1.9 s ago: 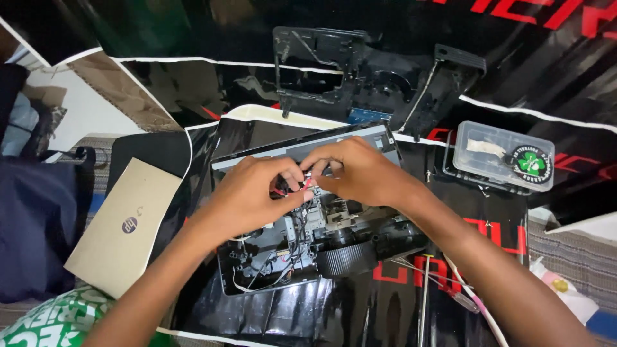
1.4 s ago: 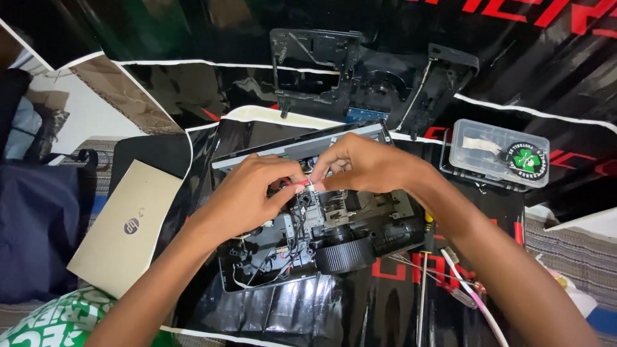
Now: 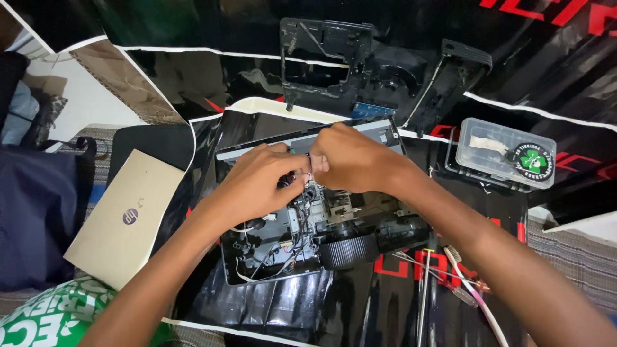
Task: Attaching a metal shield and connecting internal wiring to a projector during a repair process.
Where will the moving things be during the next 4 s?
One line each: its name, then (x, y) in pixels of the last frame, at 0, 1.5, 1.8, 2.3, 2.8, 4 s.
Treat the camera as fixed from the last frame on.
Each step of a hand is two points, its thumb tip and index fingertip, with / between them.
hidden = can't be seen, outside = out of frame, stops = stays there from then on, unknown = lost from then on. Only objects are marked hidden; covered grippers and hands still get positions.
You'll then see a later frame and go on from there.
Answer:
left hand: (301, 176)/(311, 178) (305, 175)/(298, 185) (306, 175)/(298, 186) (301, 176)/(295, 184) (303, 177)/(295, 186) (304, 189)/(303, 177)
right hand: (319, 176)/(328, 183) (321, 166)/(307, 170) (319, 172)/(315, 172) (322, 170)/(328, 181) stops

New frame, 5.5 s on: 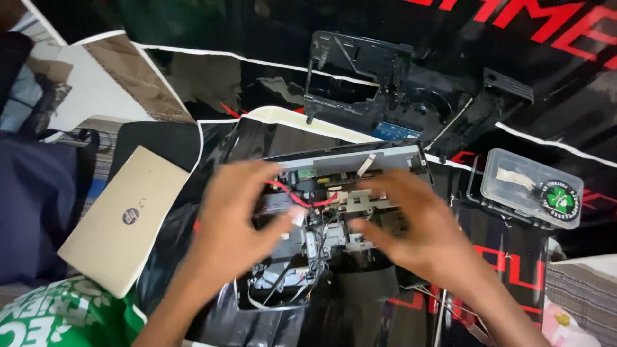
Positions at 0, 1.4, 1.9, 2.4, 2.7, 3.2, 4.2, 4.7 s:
short black wire with white connectors: hidden hidden hidden hidden hidden hidden (332, 162) (323, 186)
left hand: (301, 215)/(284, 173) (266, 165)/(277, 160) (268, 162)/(268, 159) (264, 158)/(276, 155) (264, 161)/(269, 165) (261, 162)/(278, 159) (259, 160)/(274, 156) (273, 173)/(278, 150)
right hand: (357, 226)/(361, 188) (377, 328)/(376, 338) (378, 325)/(377, 330) (379, 326)/(376, 332) (378, 327)/(375, 333) (378, 338)/(376, 336) (337, 147)/(328, 146) (338, 200)/(315, 174)

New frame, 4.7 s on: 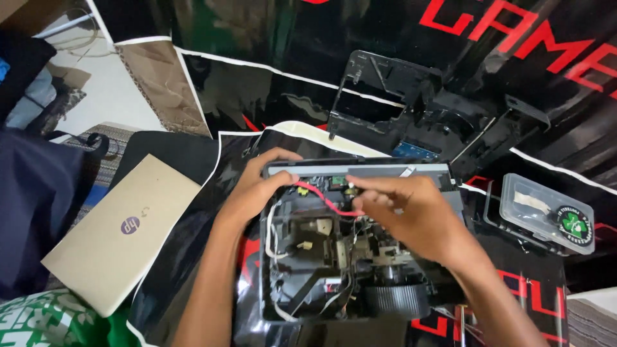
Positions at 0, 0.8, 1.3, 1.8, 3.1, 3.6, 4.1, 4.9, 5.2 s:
open black projector: (355, 236) (364, 248) (360, 247) (356, 240) (357, 236) (355, 239) (360, 238) stops
short black wire with white connectors: (354, 189) (403, 195) (382, 194) (371, 182) (418, 173) (448, 175) (384, 211) (376, 218) (422, 155)
left hand: (300, 176)/(303, 156) (292, 185)/(292, 171) (291, 179)/(290, 168) (278, 165)/(293, 169) (271, 156)/(291, 165) (268, 157)/(289, 164) (273, 155)/(292, 166) (282, 165)/(283, 173) (281, 163)/(282, 174)
right hand: (368, 204)/(347, 176) (413, 209)/(402, 206) (395, 205)/(385, 208) (379, 193)/(377, 195) (437, 173)/(430, 183) (457, 184)/(462, 198) (392, 218)/(383, 216) (384, 221)/(378, 222) (431, 164)/(428, 163)

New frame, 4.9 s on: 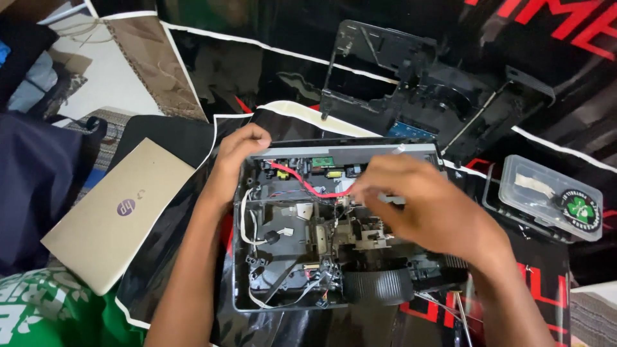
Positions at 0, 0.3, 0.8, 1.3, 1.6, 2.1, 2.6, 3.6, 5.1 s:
open black projector: (342, 224) (347, 222) (346, 223) (353, 223) (347, 226) (348, 274) (340, 307) (316, 328) (328, 337)
short black wire with white connectors: (355, 196) (404, 126) (384, 169) (371, 171) (375, 206) (388, 296) (379, 333) (355, 312) (358, 308)
left hand: (262, 141)/(265, 150) (261, 139)/(263, 152) (267, 134)/(256, 159) (274, 145)/(251, 145) (246, 151)/(254, 148) (220, 211)/(227, 178) (201, 274)/(204, 221) (203, 293)/(206, 239) (201, 302)/(203, 246)
right hand: (364, 199)/(357, 200) (413, 136)/(410, 135) (390, 172)/(381, 177) (377, 166)/(368, 170) (390, 177)/(379, 178) (395, 305)/(397, 303) (389, 343)/(384, 340) (357, 312)/(362, 315) (360, 311)/(367, 305)

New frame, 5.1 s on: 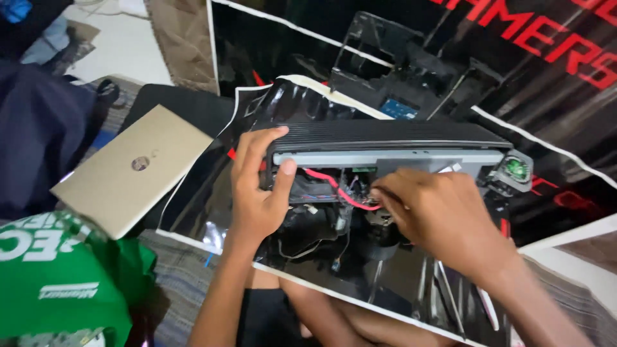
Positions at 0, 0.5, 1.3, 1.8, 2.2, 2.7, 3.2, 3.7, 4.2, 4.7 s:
open black projector: (371, 183) (371, 176) (369, 177) (366, 178) (366, 176) (365, 175) (364, 175) (359, 173) (362, 176) (359, 171)
right hand: (380, 192)/(383, 192) (382, 189)/(394, 203) (382, 191)/(401, 207) (382, 191)/(401, 209) (378, 197)/(378, 193) (382, 194)/(380, 196) (383, 193)/(384, 190) (387, 191)/(385, 194) (385, 192)/(383, 192) (379, 190)/(382, 201)

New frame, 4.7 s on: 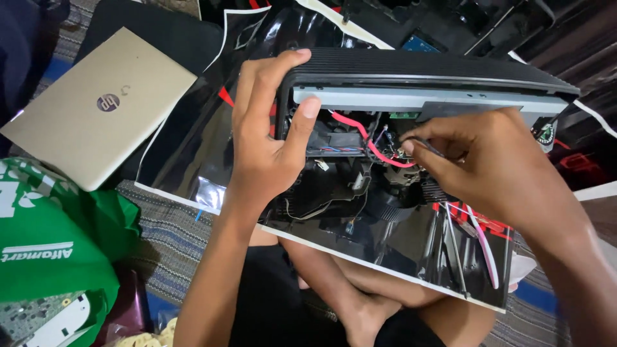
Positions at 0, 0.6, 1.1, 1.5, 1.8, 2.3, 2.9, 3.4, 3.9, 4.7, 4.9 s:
short black wire with white connectors: (418, 142) (418, 145) (419, 140) (417, 138) (415, 140) (431, 129) (419, 145) (421, 149) hidden hidden hidden
right hand: (411, 148)/(412, 161) (413, 148)/(423, 168) (414, 149)/(406, 152) (408, 144)/(417, 156) (408, 145)/(408, 151) (423, 137)/(416, 146) (421, 154)/(430, 172) (434, 160)/(433, 157) (435, 134)/(453, 169) (431, 135)/(441, 167) (435, 136)/(441, 166)

